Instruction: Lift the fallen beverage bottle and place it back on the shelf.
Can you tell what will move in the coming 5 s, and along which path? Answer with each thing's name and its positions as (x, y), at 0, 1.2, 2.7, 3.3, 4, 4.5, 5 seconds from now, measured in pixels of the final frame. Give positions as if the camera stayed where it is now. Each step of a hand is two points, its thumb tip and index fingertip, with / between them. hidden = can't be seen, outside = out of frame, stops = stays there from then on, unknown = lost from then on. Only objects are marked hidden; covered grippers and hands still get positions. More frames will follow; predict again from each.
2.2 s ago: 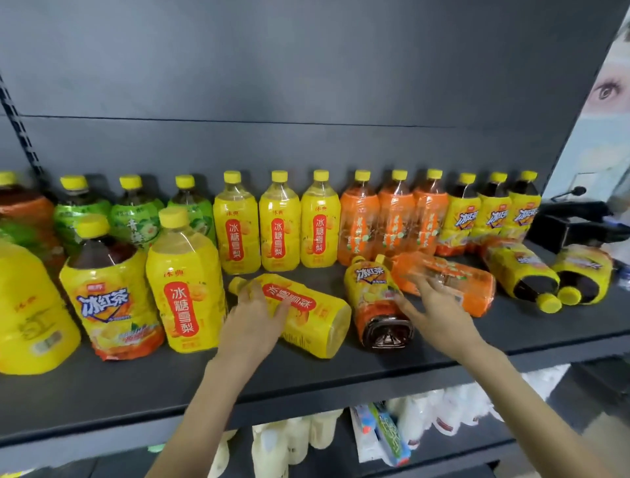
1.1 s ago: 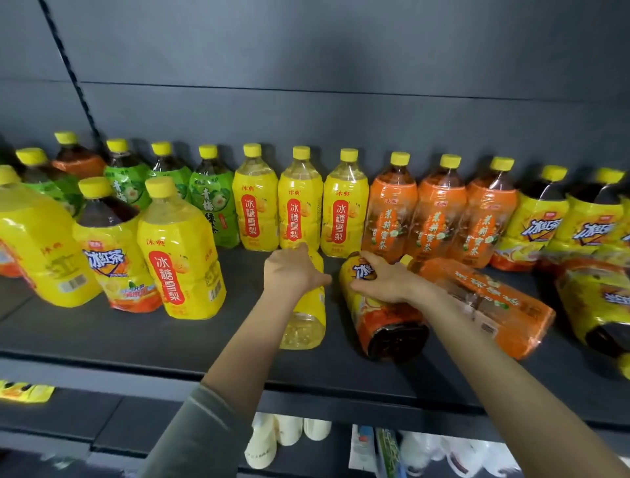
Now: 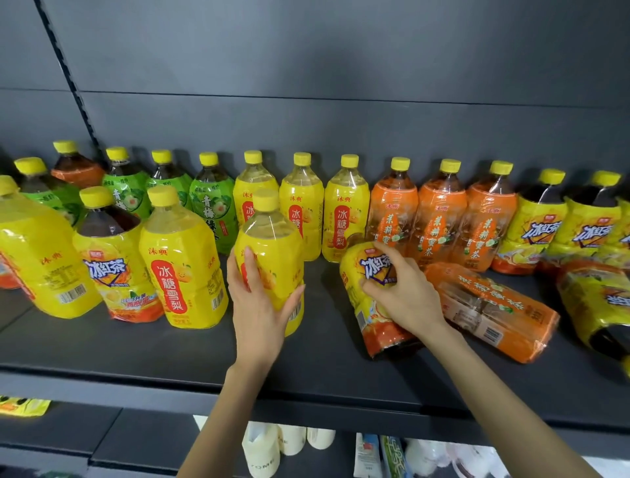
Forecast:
yellow pear drink bottle: (270, 264) (267, 267) (284, 273) stops
iced black tea bottle: (378, 296) (354, 271) stops
orange jasmine tea bottle: (489, 309) (489, 309) (472, 308) (490, 283) (507, 276) stops
iced black tea bottle: (598, 306) (598, 306) (611, 313) (605, 311) (601, 305) (592, 271) (551, 262)
left hand: (303, 282)/(247, 241) (280, 305)/(242, 263) (483, 266)/(423, 262) (514, 254)/(437, 220) (519, 280)/(483, 224) (524, 280)/(484, 226) (517, 280)/(481, 228)
right hand: (361, 277)/(374, 237) (347, 308)/(380, 256) (613, 393)/(597, 322) (598, 367)/(592, 309) (600, 349)/(589, 291) (606, 281)/(596, 242) (583, 227)/(561, 214)

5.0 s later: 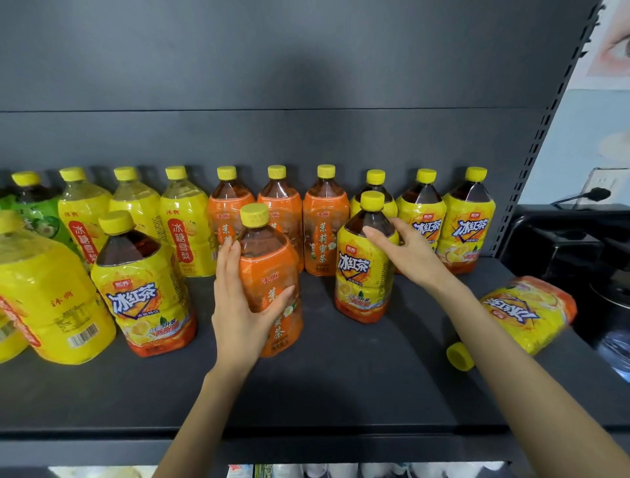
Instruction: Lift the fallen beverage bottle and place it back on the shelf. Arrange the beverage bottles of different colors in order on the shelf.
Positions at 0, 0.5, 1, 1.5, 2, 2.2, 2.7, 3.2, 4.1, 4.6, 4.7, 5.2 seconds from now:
iced black tea bottle: (517, 319) (517, 319) (511, 323) (487, 316) (469, 311) (462, 306) (438, 288) stops
left hand: (292, 287)/(236, 237) (291, 285)/(234, 238) (293, 286)/(233, 239) (293, 286)/(235, 240) (294, 286)/(237, 238) (294, 287)/(238, 238) (291, 289)/(235, 242) (269, 322)/(226, 275) outside outside outside outside
right hand: (364, 227)/(371, 215) (444, 304)/(435, 291) (475, 381)/(474, 302) (454, 354)/(456, 287) (431, 337)/(430, 274) (432, 326)/(439, 262) (432, 289)/(466, 243) (424, 308)/(459, 273) outside/(300, 436) outside outside outside

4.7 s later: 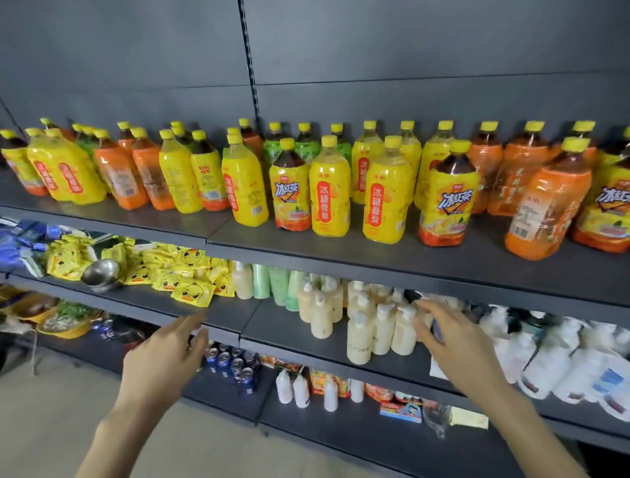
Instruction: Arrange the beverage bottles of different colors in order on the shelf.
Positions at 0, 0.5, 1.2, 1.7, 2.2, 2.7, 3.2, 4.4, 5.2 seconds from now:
yellow pear drink bottle: (75, 169) (75, 169) (75, 169) (75, 169) (74, 168) (90, 173) (72, 184) (138, 221) (296, 210)
orange jasmine tea bottle: (120, 172) (120, 172) (120, 172) (120, 172) (117, 170) (112, 174) (87, 186) (147, 244) (336, 224)
left hand: (202, 323)/(206, 308) (129, 287)/(133, 280) (77, 246)/(77, 242) (18, 219)/(22, 211) (62, 174)/(41, 148) (80, 183)/(62, 159) (42, 188)/(58, 173) (104, 230)/(128, 200) (275, 220)/(294, 191)
right hand: (414, 319)/(415, 303) (283, 267)/(289, 252) (173, 247)/(190, 243) (81, 224)/(121, 218) (94, 172)/(107, 143) (84, 174)/(112, 156) (59, 191)/(89, 175) (125, 249)/(174, 233) (325, 231)/(368, 219)

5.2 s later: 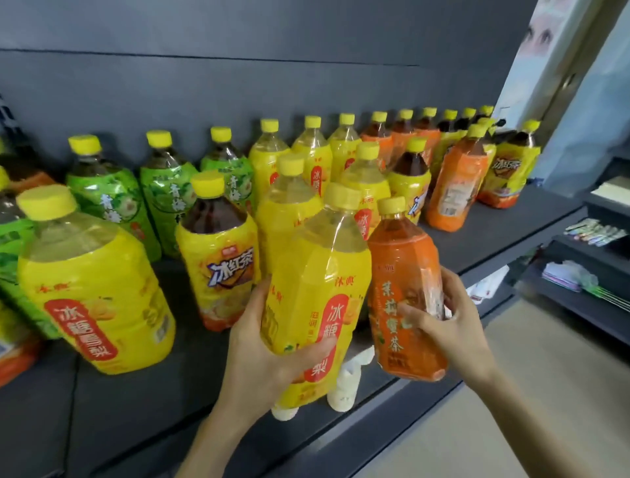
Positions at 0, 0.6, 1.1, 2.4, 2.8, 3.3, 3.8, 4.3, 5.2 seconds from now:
yellow pear drink bottle: (317, 301) (442, 243) (463, 217) (463, 203) stops
orange jasmine tea bottle: (406, 294) (479, 230) (496, 212) (500, 183) stops
left hand: (335, 348)/(296, 271) (505, 264)/(415, 227) (520, 231)/(436, 204) (474, 250)/(457, 232) (502, 340)/(452, 333) outside outside unknown
right hand: (404, 313)/(420, 264) (502, 239)/(485, 207) (517, 220)/(497, 190) (521, 201)/(512, 176) (536, 259)/(515, 238) (471, 339)/(426, 308) (281, 386)/(265, 353) outside unknown

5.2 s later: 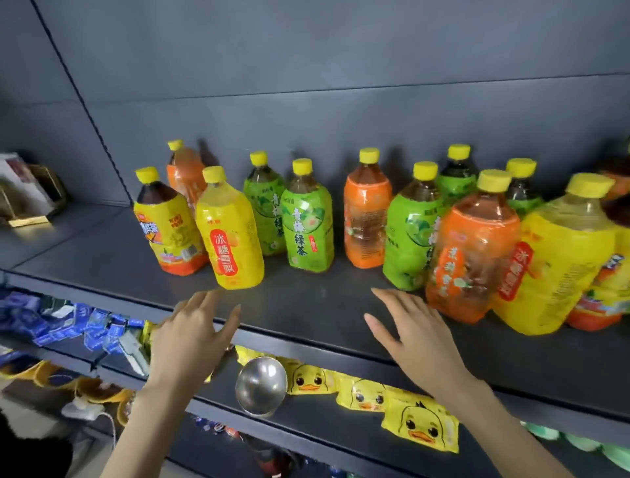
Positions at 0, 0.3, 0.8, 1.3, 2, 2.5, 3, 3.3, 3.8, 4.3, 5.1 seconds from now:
iced black tea bottle: (169, 225) (169, 225) (158, 220) (161, 222) (201, 223) (383, 313) outside outside outside hidden outside
yellow pear drink bottle: (229, 232) (229, 232) (227, 229) (246, 236) (319, 252) (629, 419) outside outside hidden hidden outside
left hand: (237, 308)/(224, 297) (184, 268)/(171, 257) (182, 238)/(138, 206) (185, 238)/(153, 218) (213, 249)/(203, 208) (425, 367)/(361, 275) outside outside outside unknown
right hand: (368, 314)/(373, 295) (278, 274)/(292, 250) (192, 247)/(237, 202) (202, 255)/(261, 226) (266, 271)/(355, 242) (554, 468)/outside outside outside unknown

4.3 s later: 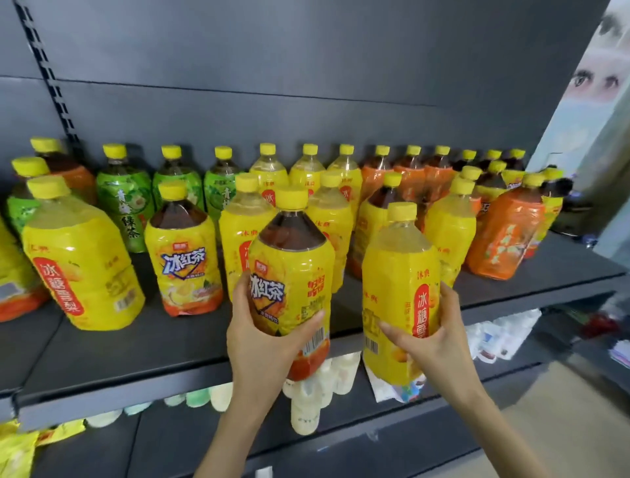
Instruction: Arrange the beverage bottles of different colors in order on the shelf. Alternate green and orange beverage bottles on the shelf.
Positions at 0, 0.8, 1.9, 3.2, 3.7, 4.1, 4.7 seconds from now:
iced black tea bottle: (290, 286) (319, 233) (329, 234) hidden hidden hidden hidden
yellow pear drink bottle: (401, 296) (369, 229) (376, 224) hidden hidden hidden hidden
left hand: (324, 319)/(258, 264) (346, 257)/(286, 238) (280, 374)/(256, 374) outside outside unknown
right hand: (383, 331)/(424, 276) (343, 257)/(384, 230) (384, 332)/(378, 310) outside outside outside outside

